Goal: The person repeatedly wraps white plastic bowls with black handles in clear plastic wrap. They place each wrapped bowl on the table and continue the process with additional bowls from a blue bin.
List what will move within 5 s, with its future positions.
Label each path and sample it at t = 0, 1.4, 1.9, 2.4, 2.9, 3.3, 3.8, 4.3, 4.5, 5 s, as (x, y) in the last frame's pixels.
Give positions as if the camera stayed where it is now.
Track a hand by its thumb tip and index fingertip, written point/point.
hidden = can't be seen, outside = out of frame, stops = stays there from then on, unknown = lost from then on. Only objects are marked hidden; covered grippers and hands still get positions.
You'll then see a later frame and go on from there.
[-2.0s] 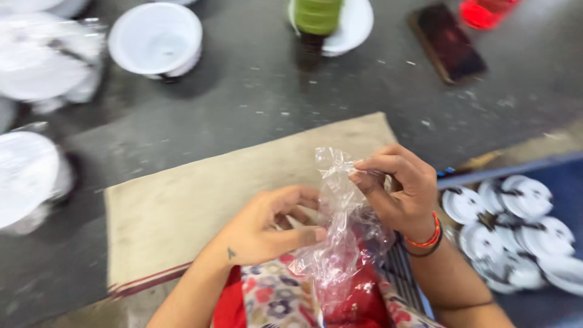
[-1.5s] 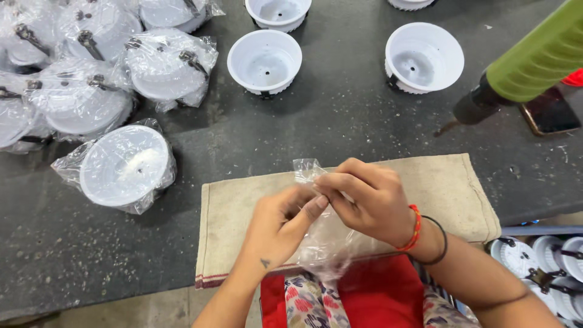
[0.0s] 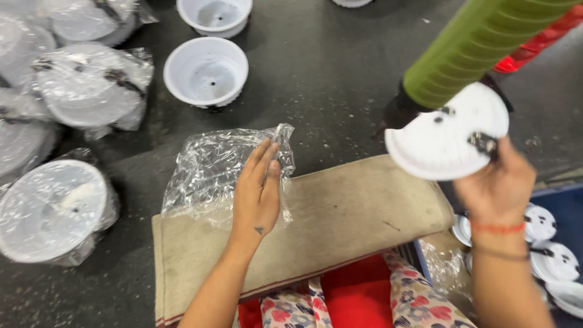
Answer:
clear plastic bag: (228, 173) (302, 177) (300, 170) (284, 187) (281, 185) (282, 190) (302, 201) (299, 212) (306, 239) (283, 262)
white plastic bowl with black clips: (448, 132) (315, 175) (299, 145) (278, 180) (275, 165) (278, 170) (297, 216) (291, 220) (298, 250) (280, 255)
left hand: (275, 165)/(277, 148) (393, 240)/(401, 209) (276, 244)/(273, 239) (267, 254)/(261, 261) (251, 264)/(262, 242) (247, 222)/(255, 190) (311, 264)/(277, 181) (305, 258)/(284, 206) (313, 288)/(291, 219) (287, 260)/(289, 219)
right hand: (502, 141)/(476, 112) (369, 179)/(356, 155) (318, 192)/(320, 161) (283, 217)/(281, 182) (339, 274)/(343, 238) (338, 199)/(312, 193) (313, 205)/(319, 195) (320, 223)/(319, 207) (338, 236)/(339, 217) (323, 275)/(318, 260)

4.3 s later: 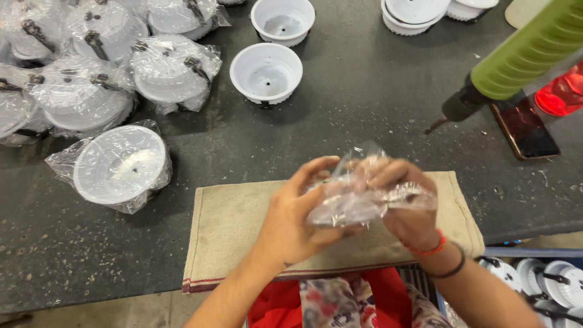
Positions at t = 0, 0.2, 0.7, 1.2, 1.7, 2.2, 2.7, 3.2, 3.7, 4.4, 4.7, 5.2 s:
clear plastic bag: (360, 190) (358, 220) (340, 233) (336, 206) (330, 203) (254, 192) (91, 175) (93, 169) (94, 166) (100, 153) stops
white plastic bowl with black clips: (351, 196) (350, 228) (339, 226) (340, 204) (330, 203) (254, 192) (99, 170) (100, 164) (102, 161) (103, 150) stops
left hand: (356, 235)/(345, 184) (359, 264)/(345, 200) (341, 231)/(347, 196) (360, 229)/(367, 210) (327, 219)/(329, 191) (239, 228)/(214, 198) (167, 168)/(133, 147) (150, 164)/(131, 154) (153, 152)/(133, 141) (252, 176)/(234, 156) (387, 220)/(395, 196) (548, 285)/outside
right hand: (377, 203)/(377, 190) (386, 224)/(389, 208) (366, 259)/(366, 241) (363, 205)/(365, 189) (346, 221)/(348, 217) (356, 201)/(357, 185) (346, 187)/(346, 181) (342, 189)/(342, 183) (343, 192)/(343, 187) (370, 200)/(372, 197) (454, 267)/(453, 269) (458, 326)/outside

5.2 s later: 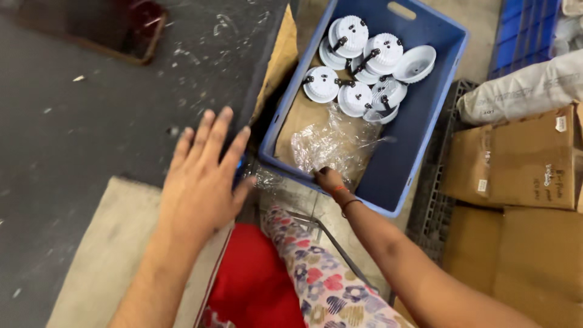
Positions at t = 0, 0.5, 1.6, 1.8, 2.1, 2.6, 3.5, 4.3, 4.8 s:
clear plastic bag: (323, 148) (311, 149) outside outside outside outside outside outside outside
left hand: (253, 176)/(243, 125) (236, 149)/(247, 100) outside/(63, 313) outside outside outside outside outside outside
right hand: (311, 168)/(317, 173) (324, 147)/(335, 142) (239, 253)/(228, 228) (117, 317)/(100, 300) outside outside outside outside outside

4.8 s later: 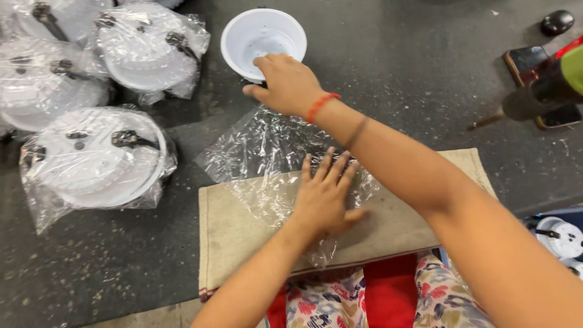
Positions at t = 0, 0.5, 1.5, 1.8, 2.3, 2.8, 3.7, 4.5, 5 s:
clear plastic bag: (282, 173) (261, 166) (306, 158) (350, 110) (374, 120) (348, 142) (336, 149) (417, 149) (368, 233)
white plastic bowl with black clips: (264, 44) (329, 93) (391, 199) (381, 170) (379, 135) (345, 125) (327, 131) (412, 161) (360, 213)
left hand: (360, 208)/(348, 160) (342, 177)/(340, 156) (343, 158)/(342, 159) (412, 215)/(406, 214) (346, 191)/(342, 183) (321, 207)/(321, 200) (296, 231)/(313, 214) (420, 203)/(399, 113) (325, 219)/(332, 206)
right hand: (253, 90)/(260, 70) (395, 119)/(382, 102) (448, 221)/(429, 201) (419, 209)/(410, 193) (411, 158)/(396, 138) (348, 171)/(371, 125) (389, 240)/(390, 204) (405, 151)/(413, 131) (466, 240)/(432, 241)

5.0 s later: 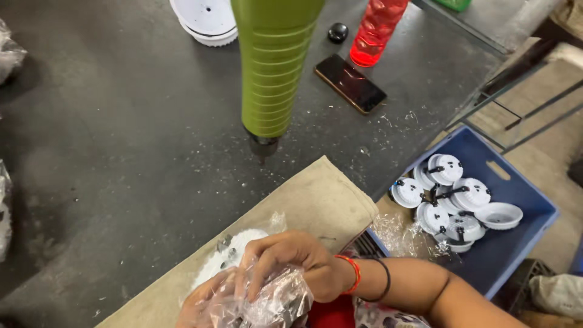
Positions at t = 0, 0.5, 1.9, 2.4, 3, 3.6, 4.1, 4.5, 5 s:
clear plastic bag: (255, 287) (245, 274) (241, 265) (221, 278) outside outside outside hidden hidden
white plastic bowl with black clips: (239, 273) (244, 265) (242, 262) (221, 278) outside outside outside hidden hidden
left hand: (227, 288)/(234, 266) (229, 285)/(234, 237) (246, 297)/(215, 263) (241, 315)/(180, 301) outside outside outside (198, 260)/(189, 232) (315, 219)/(318, 204)
right hand: (276, 284)/(262, 295) (271, 286)/(263, 272) (278, 263)/(272, 248) (267, 216)/(266, 209) (253, 221)/(249, 213) (256, 220)/(252, 213) (253, 219)/(249, 210) (316, 193)/(322, 185) (331, 187)/(337, 176)

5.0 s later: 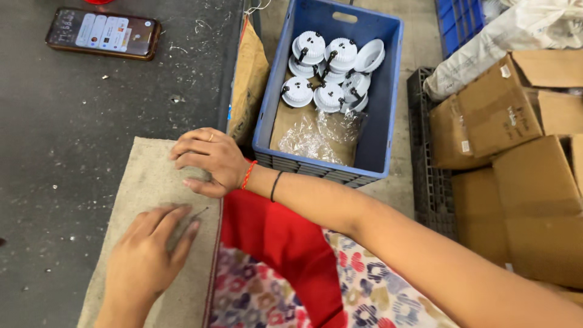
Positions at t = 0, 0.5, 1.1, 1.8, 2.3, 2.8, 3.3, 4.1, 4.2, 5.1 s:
stack of white plastic bowls with black clips: (341, 54) (341, 54) (341, 54) (341, 54) (370, 65) (369, 75) (343, 133) (114, 246) hidden hidden
left hand: (194, 227)/(185, 212) (238, 197)/(219, 202) (259, 93)/(251, 83) outside outside outside (322, 71)/(320, 69) (256, 201)/(233, 171) (253, 203)/(229, 173) (185, 196)/(154, 184)
right hand: (187, 182)/(180, 168) (203, 173)/(199, 160) (295, 120)/(296, 121) (349, 73)/(346, 79) (378, 60)/(374, 72) (377, 80)/(375, 76) (367, 130)/(352, 123) (250, 198)/(245, 177) (235, 195)/(230, 172) (206, 198)/(202, 189)

